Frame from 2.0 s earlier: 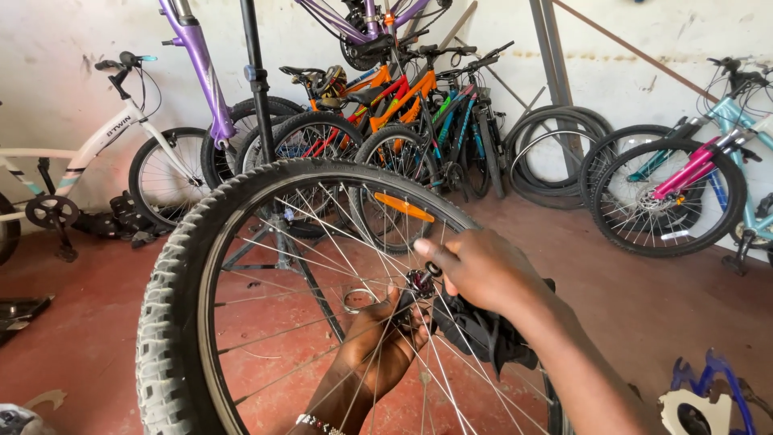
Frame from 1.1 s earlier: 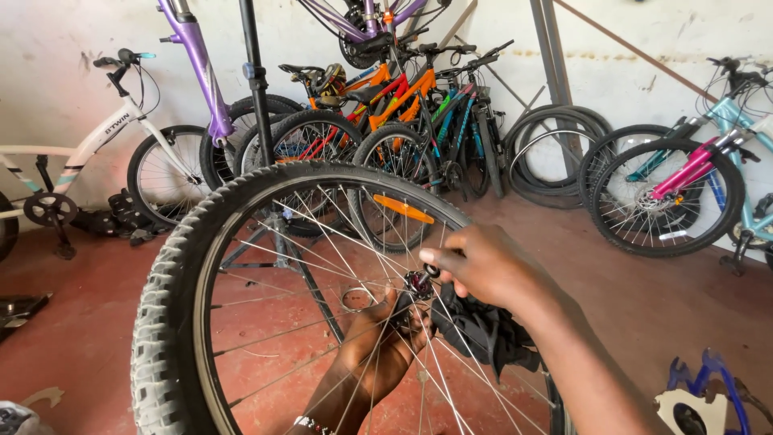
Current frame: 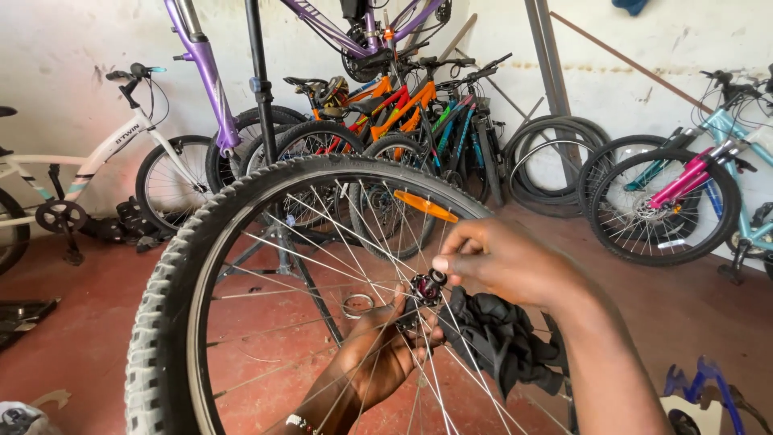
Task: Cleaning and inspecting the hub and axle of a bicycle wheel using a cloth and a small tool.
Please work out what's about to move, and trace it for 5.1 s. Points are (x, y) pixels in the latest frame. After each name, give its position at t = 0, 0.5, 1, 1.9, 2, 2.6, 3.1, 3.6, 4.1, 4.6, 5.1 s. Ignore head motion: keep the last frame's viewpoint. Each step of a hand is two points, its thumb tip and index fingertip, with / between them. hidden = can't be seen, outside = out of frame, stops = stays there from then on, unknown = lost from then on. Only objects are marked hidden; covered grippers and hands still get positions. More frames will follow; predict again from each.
bicycle wheel with knobby tire: (368, 304) (385, 309) (385, 307) (382, 309) stops
black cloth: (498, 338) (486, 348) (498, 346) (472, 347) (470, 346) (466, 345) stops
right hand: (442, 265)/(445, 270) (447, 301)/(447, 263) (482, 317)/(480, 312) (442, 304)/(435, 257) (437, 305)/(427, 263) (452, 303)/(443, 267) (450, 302)/(441, 277) (451, 301)/(442, 278) (448, 303)/(445, 282) (449, 301)/(440, 279) (445, 305)/(433, 269)

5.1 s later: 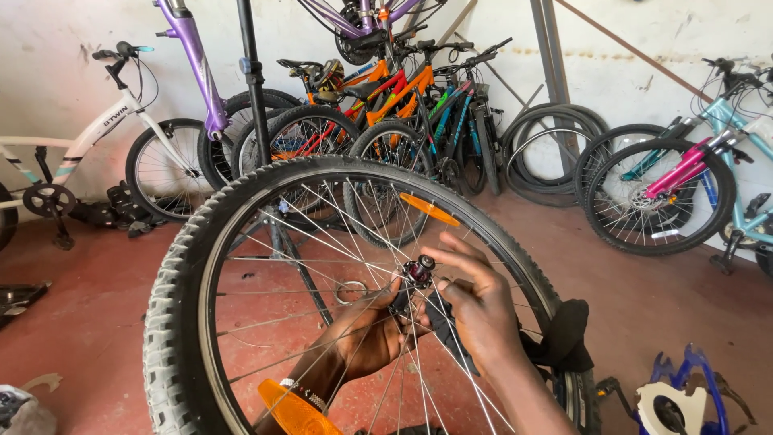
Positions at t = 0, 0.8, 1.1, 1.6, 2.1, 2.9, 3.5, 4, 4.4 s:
black cloth: (454, 332) (451, 334) (451, 333) (450, 334) (481, 337) (464, 322) (540, 329) (490, 343) (463, 335)
right hand: (440, 291)/(428, 256) (439, 293)/(427, 253) (439, 294)/(427, 264) (438, 291)/(430, 262) (477, 303)/(498, 300) (445, 274)/(438, 256) (441, 244)/(446, 260) (468, 292)/(476, 300) (441, 285)/(436, 248)

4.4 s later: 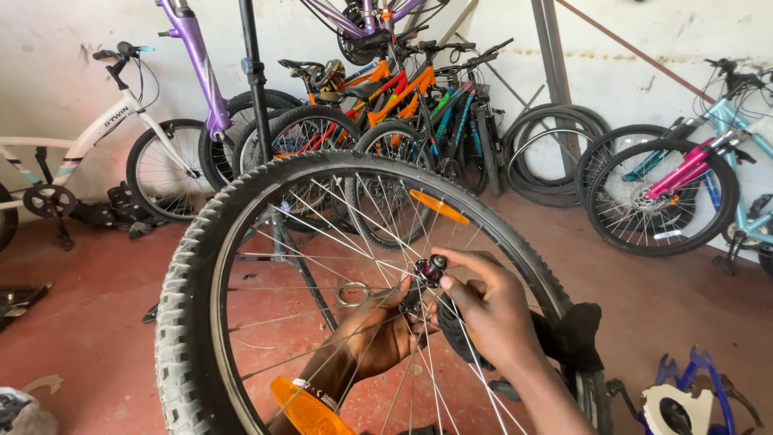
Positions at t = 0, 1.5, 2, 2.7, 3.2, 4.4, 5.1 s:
bicycle wheel with knobby tire: (388, 298) (391, 299) (390, 300) (389, 302) (386, 303) (391, 307) (412, 307)
left hand: (404, 282)/(418, 282) (406, 281)/(416, 280) (407, 288)/(420, 288) (406, 286)/(421, 285) (403, 286)/(416, 284) (405, 285)/(419, 287) (409, 289)/(425, 296)
right hand: (446, 287)/(441, 250) (445, 293)/(442, 244) (437, 303)/(446, 240) (440, 296)/(439, 251) (443, 297)/(446, 264) (455, 297)/(437, 267) (451, 295)/(441, 254)

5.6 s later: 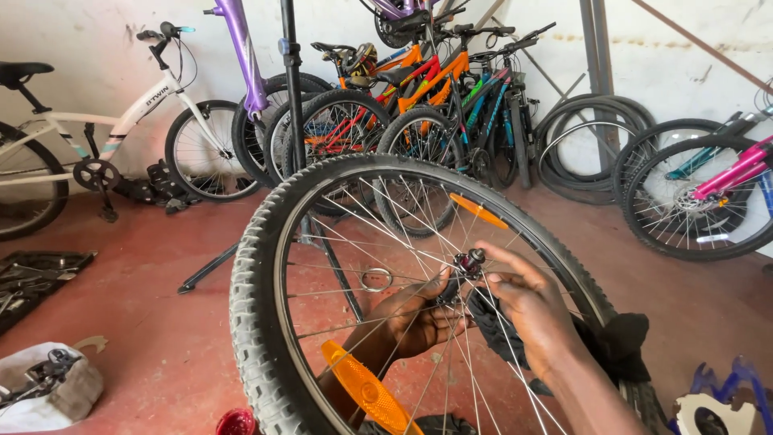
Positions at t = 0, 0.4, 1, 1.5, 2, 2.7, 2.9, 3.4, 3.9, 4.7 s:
right hand: (492, 287)/(483, 244) (488, 288)/(479, 240) (486, 287)/(483, 258) (479, 284)/(475, 241) (482, 286)/(475, 260) (493, 290)/(481, 271) (490, 289)/(476, 246) (494, 287)/(481, 272) (495, 281)/(482, 246) (495, 279)/(477, 248)

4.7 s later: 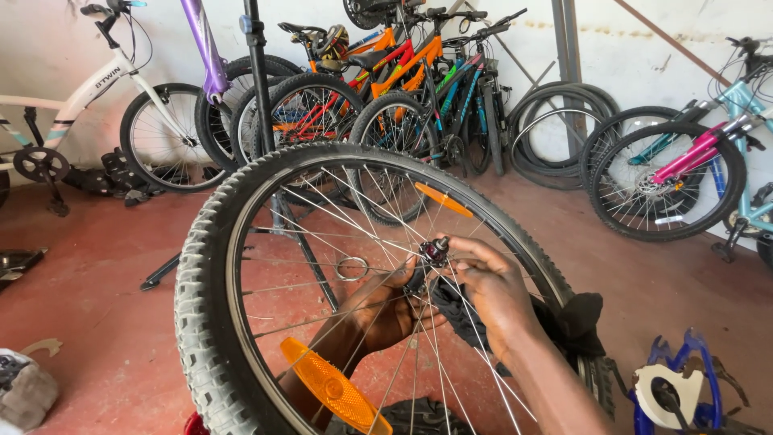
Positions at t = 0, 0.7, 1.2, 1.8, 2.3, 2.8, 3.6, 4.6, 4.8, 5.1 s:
right hand: (463, 267)/(445, 236) (457, 267)/(443, 230) (438, 250)/(433, 228) (441, 256)/(433, 233) (439, 270)/(447, 252) (428, 269)/(444, 231) (431, 267)/(444, 226) (431, 265)/(440, 228) (435, 265)/(441, 245) (446, 266)/(432, 242)

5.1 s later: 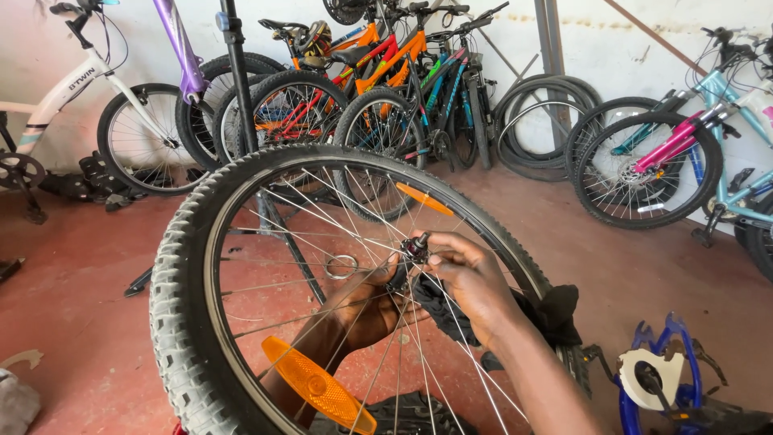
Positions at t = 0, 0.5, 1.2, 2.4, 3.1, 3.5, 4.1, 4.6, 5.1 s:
right hand: (430, 264)/(415, 240) (441, 267)/(431, 253) (440, 267)/(430, 257) (436, 263)/(425, 240) (437, 263)/(425, 238) (437, 263)/(426, 239) (437, 263)/(423, 242) (439, 260)/(425, 247) (438, 264)/(427, 238)

